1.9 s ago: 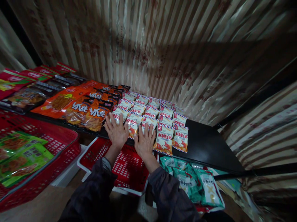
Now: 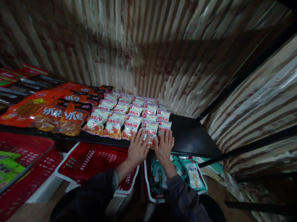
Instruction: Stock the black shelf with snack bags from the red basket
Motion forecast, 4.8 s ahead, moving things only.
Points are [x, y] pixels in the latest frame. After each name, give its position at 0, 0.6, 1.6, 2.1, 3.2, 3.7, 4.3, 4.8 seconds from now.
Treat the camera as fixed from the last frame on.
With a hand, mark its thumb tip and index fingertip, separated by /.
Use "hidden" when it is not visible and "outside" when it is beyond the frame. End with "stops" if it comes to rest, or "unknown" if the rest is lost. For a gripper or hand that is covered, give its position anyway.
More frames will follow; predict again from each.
left hand: [148, 145]/[150, 134] [150, 146]/[151, 134] [150, 145]/[150, 133] [150, 135]/[150, 124] [149, 106]/[147, 101] [143, 103]/[140, 100] [132, 101]/[131, 98] [126, 104]/[126, 102]
right hand: [156, 138]/[161, 129] [157, 139]/[162, 130] [158, 138]/[162, 130] [163, 123]/[163, 115] [170, 106]/[169, 106] [164, 102]/[164, 101] [141, 102]/[140, 101] [130, 101]/[130, 100]

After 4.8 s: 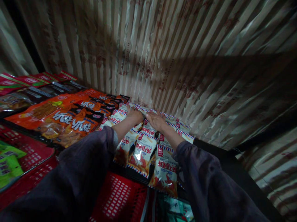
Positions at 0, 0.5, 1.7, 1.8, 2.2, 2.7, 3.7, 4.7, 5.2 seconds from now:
right hand: [147, 115]/[146, 113] [195, 127]/[193, 122] [197, 159]/[195, 150] [195, 155]/[194, 146] [164, 121]/[164, 117] [150, 114]/[149, 113] [161, 121]/[159, 119] [189, 132]/[185, 129] [181, 136]/[179, 130]

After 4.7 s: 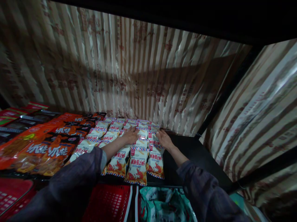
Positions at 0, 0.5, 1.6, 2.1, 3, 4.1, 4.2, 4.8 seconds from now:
right hand: [156, 132]/[156, 130] [151, 137]/[151, 133] [111, 143]/[112, 139] [126, 144]/[129, 136] [147, 174]/[153, 159] [139, 180]/[140, 165] stops

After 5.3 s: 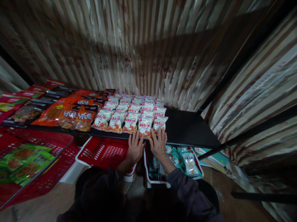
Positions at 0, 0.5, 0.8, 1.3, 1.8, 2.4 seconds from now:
left hand: [142, 143]/[143, 134] [143, 142]/[144, 132] [143, 140]/[146, 130] [140, 136]/[146, 127] [145, 137]/[148, 128] [146, 138]/[149, 128]
right hand: [152, 138]/[152, 129] [160, 133]/[159, 128] [161, 134]/[159, 127] [165, 135]/[162, 128] [160, 134]/[161, 127] [159, 135]/[161, 126]

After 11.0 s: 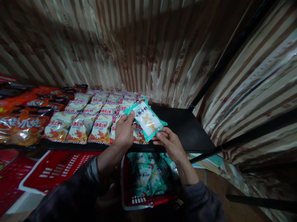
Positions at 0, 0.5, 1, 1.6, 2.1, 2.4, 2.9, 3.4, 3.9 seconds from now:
teal and white snack bag: [146, 120] [146, 121] [157, 117] [158, 119] [159, 114] [161, 113] [164, 115] stops
left hand: [137, 109]/[134, 117] [134, 110]/[133, 114] [154, 124]/[152, 120] [153, 128]/[146, 119] [157, 120]/[156, 121] [163, 114]/[160, 116] [164, 115]/[163, 118] [167, 118]/[164, 120] [166, 120]/[161, 120]
right hand: [156, 133]/[158, 133] [154, 134]/[155, 132] [162, 130]/[163, 129] [159, 132]/[160, 132] [158, 132]/[154, 130] [170, 129]/[163, 125] [171, 123]/[171, 120] stops

